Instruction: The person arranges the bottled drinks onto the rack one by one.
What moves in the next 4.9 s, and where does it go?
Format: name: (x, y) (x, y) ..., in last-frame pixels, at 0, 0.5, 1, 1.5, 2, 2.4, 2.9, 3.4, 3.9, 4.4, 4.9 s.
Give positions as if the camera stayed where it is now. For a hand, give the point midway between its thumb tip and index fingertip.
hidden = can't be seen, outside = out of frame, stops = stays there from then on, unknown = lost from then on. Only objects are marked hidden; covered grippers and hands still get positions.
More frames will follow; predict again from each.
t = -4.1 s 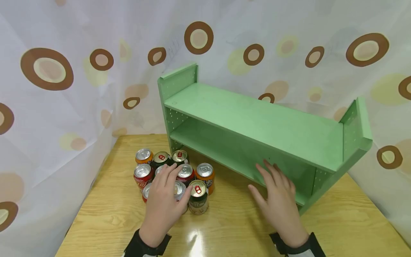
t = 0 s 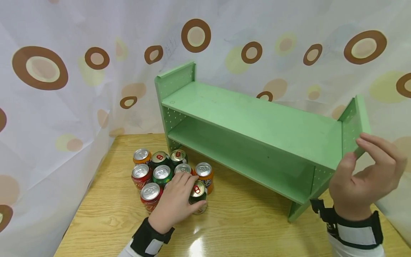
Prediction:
green and white kvass can: (198, 197) (198, 197) (198, 197) (199, 197) (200, 197) (200, 199) (200, 200) (201, 200) (199, 190) (198, 173) (202, 152)
left hand: (207, 188) (209, 189) (208, 190) (207, 191) (208, 193) (209, 194) (210, 195) (210, 195) (206, 184) (205, 166) (209, 145)

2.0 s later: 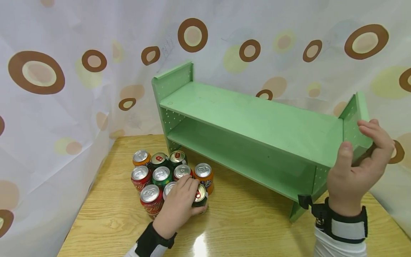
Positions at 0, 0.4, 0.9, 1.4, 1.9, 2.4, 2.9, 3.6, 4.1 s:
green and white kvass can: (199, 198) (200, 200) (200, 201) (200, 202) (197, 192) (196, 175) (199, 154) (210, 135) (217, 122)
left hand: (208, 194) (209, 195) (210, 196) (210, 196) (205, 185) (203, 167) (207, 146) (219, 126) (226, 114)

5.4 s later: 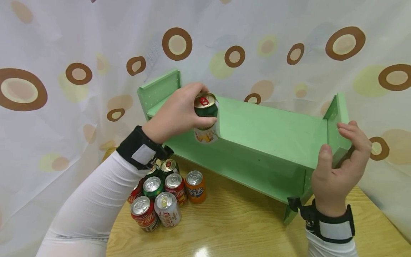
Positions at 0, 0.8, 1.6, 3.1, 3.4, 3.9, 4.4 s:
green and white kvass can: (206, 119) (211, 114) (217, 109) (219, 108) (219, 108) (220, 108) (226, 108)
left hand: (216, 111) (221, 103) (227, 98) (223, 108) (222, 109) (222, 112) (227, 112)

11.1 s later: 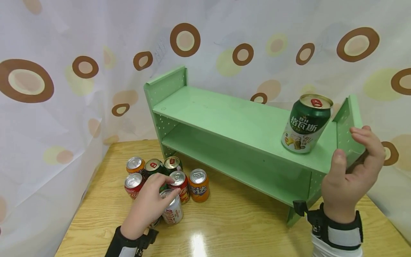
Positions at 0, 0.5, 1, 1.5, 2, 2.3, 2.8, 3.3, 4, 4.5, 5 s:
silver Coca-Cola can: (171, 207) (171, 207) (171, 207) (173, 207) (174, 208) (174, 208) (174, 210) (175, 207) (170, 196) (170, 176) (175, 158)
left hand: (183, 184) (184, 190) (185, 194) (183, 199) (183, 202) (184, 203) (186, 203) (184, 199) (181, 185) (180, 165) (185, 147)

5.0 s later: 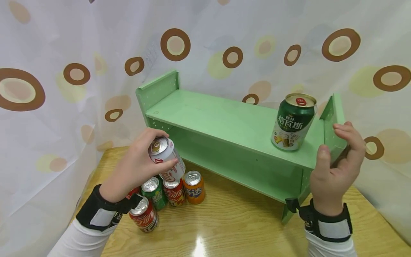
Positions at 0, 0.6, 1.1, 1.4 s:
silver Coca-Cola can: (167, 159) (175, 137) (185, 119) (188, 115)
left hand: (178, 149) (187, 126) (198, 108) (200, 103)

